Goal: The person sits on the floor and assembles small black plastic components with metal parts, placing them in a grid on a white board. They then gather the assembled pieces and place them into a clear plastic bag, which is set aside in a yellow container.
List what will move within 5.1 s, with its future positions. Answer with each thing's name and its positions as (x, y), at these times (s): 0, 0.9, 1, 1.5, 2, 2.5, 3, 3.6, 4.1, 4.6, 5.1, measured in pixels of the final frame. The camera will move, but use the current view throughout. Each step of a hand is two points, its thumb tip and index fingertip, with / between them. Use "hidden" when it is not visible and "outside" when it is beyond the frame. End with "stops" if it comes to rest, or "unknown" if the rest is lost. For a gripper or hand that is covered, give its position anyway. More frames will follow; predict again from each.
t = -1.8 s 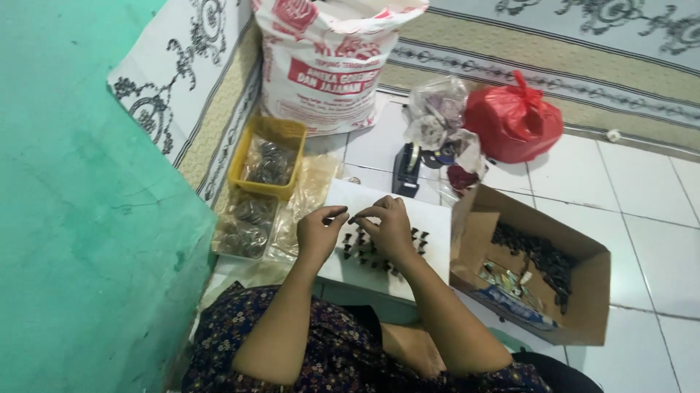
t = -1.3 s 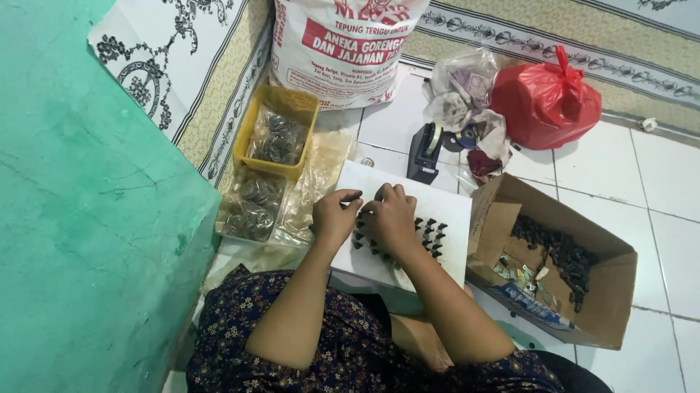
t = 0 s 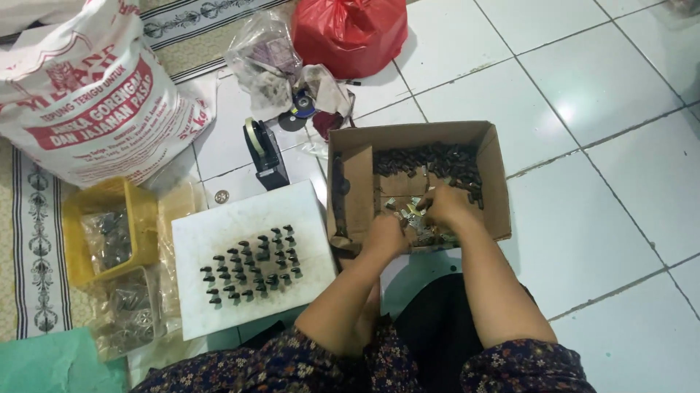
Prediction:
small black plastic component: hidden hidden hidden hidden hidden (418, 199) (377, 241) (319, 324) (322, 329) (315, 325) (217, 290)
left hand: (402, 240)/(397, 237) (378, 222)/(359, 197) (384, 224)/(360, 193) (392, 212)/(391, 208) (387, 229)/(388, 223) (375, 237)/(375, 225) (331, 297)/(329, 280) (318, 328)/(316, 314) (321, 335)/(321, 324) (313, 331)/(313, 318) (217, 293)/(217, 278)
right hand: (421, 223)/(418, 211) (390, 202)/(390, 194) (386, 206)/(383, 198) (398, 208)/(397, 202) (429, 208)/(427, 208) (418, 201)/(420, 199) (373, 243)/(381, 228) (320, 325)/(310, 310) (326, 334)/(319, 313) (316, 326)/(314, 311) (216, 295)/(218, 284)

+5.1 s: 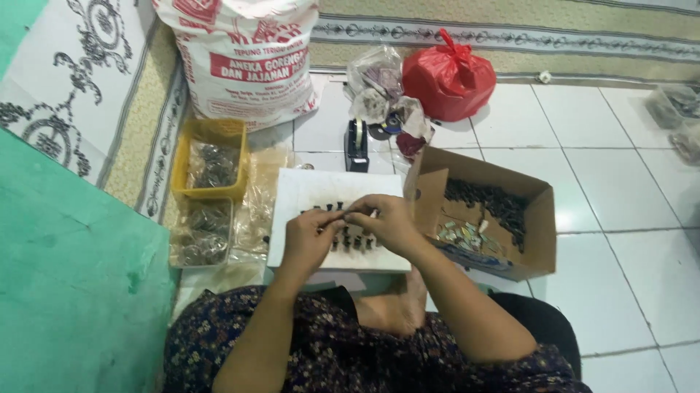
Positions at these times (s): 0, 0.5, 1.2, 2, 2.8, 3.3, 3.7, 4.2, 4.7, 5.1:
small clear plastic bag: hidden hidden hidden hidden (244, 216) (238, 214) (239, 247) (360, 305) (368, 314) (374, 323)
small black plastic component: (346, 216) (304, 204) (308, 209) stops
left hand: (340, 221)/(342, 210) (298, 195)/(302, 189) (291, 198)/(291, 191) (262, 238)/(263, 238) (236, 226)/(236, 221) (234, 216)/(247, 216) (248, 231)/(245, 236) (385, 342)/(364, 289) (358, 319)/(360, 315) (367, 333)/(363, 314)
right hand: (348, 219)/(349, 212) (309, 201)/(310, 200) (315, 191)/(313, 187) (264, 222)/(271, 221) (259, 212)/(262, 215) (260, 241)/(249, 239) (290, 220)/(289, 219) (404, 303)/(385, 289) (382, 323)/(386, 324) (378, 325)/(384, 317)

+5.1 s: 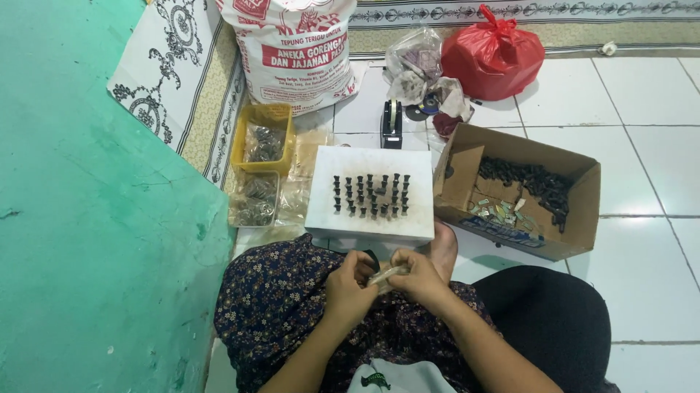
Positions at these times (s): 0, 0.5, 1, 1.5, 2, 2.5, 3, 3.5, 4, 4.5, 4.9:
small clear plastic bag: (384, 277) (388, 273) (330, 208) (328, 198) stops
left hand: (376, 284)/(373, 268) (375, 271)/(379, 277) (308, 221)/(318, 204) (321, 211)/(323, 194) (325, 210)/(325, 198) (328, 211)/(327, 200) (328, 209)/(329, 200) (329, 209)/(330, 199) (331, 209)/(331, 196) stops
right hand: (389, 281)/(394, 273) (392, 268)/(389, 241) (397, 228)/(399, 198) (401, 223)/(398, 175) (402, 217)/(401, 182) (400, 204)/(399, 182) (394, 203)/(390, 184) (395, 206)/(386, 190) (396, 209)/(386, 189) (399, 198)/(395, 185) (398, 202)/(392, 189)

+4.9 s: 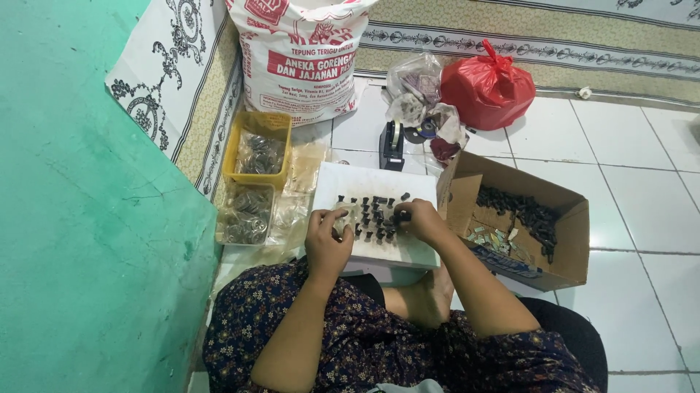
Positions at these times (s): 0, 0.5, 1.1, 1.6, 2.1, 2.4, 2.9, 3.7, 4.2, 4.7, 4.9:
left hand: (343, 228)/(343, 215) (345, 226)/(344, 211) (347, 225)/(345, 204) (347, 224)/(343, 198) (347, 222)/(343, 198) (347, 222)/(344, 199) (348, 222)/(345, 200) (350, 221)/(343, 198) (344, 220)/(336, 196) (346, 222)/(342, 198) (348, 222)/(344, 198)
right hand: (402, 225)/(396, 210) (402, 213)/(406, 203) (349, 216)/(352, 205) (355, 214)/(352, 202) (390, 200)/(388, 187) (365, 209)/(366, 198) (377, 216)/(373, 205) (351, 208)/(353, 195) (351, 216)/(345, 203) (386, 205)/(386, 191) (385, 251)/(385, 207)

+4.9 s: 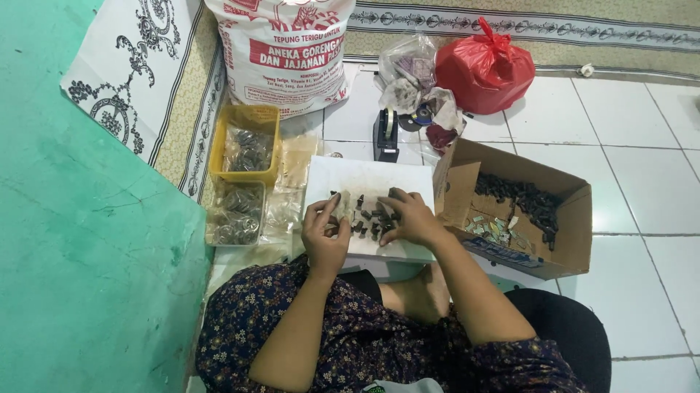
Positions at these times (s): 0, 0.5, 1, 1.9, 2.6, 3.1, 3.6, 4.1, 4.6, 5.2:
small clear plastic bag: (342, 207) (332, 204) (334, 194) (360, 195) (312, 211) (340, 213) (345, 212) (340, 205) (326, 211) (328, 211)
bunch of small black plastic pieces: (374, 218) (369, 218) (363, 218) (374, 234) (356, 216) (360, 215) (369, 223) (368, 232) (354, 216) (361, 225)
left hand: (341, 220)/(336, 195) (335, 216)/(326, 192) (331, 199)/(323, 173) (370, 195)/(361, 164) (318, 221)/(299, 196) (343, 223)/(327, 199) (344, 222)/(333, 196) (340, 216)/(326, 188) (331, 224)/(312, 200) (331, 222)/(314, 198)
right hand: (381, 247)/(380, 201) (389, 226)/(385, 215) (396, 207)/(397, 202) (370, 184)/(361, 173) (367, 242)/(367, 216) (379, 225)/(374, 217) (379, 199)/(377, 188) (349, 206)/(339, 182) (340, 196)/(336, 182) (353, 220)/(348, 204)

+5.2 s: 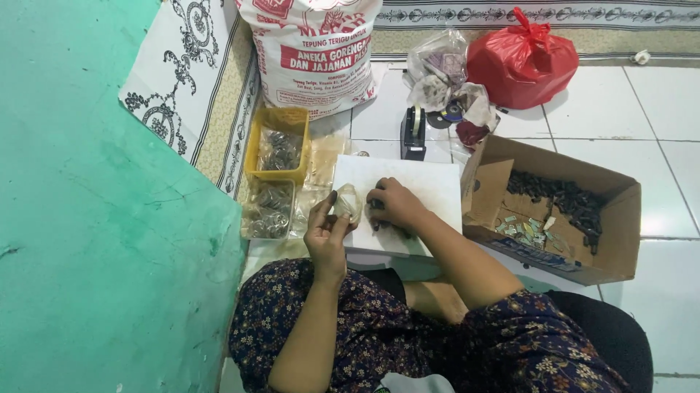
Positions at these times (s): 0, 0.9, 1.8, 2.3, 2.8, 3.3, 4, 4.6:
small clear plastic bag: (347, 204) (366, 202) (370, 203) (354, 199) (356, 200) (361, 202) (367, 203) (351, 198)
left hand: (350, 215)/(333, 192) (364, 213)/(353, 191) (370, 213)/(358, 190) (356, 206)/(340, 183) (353, 208)/(339, 186) (359, 210)/(346, 189) (366, 213)/(353, 190) (352, 208)/(333, 186)
right hand: (375, 214)/(370, 199) (386, 210)/(385, 199) (379, 192)/(380, 182) (380, 178)/(373, 168) (384, 207)/(380, 205) (393, 220)/(385, 212) (383, 187)/(380, 167) (388, 178)/(382, 168)

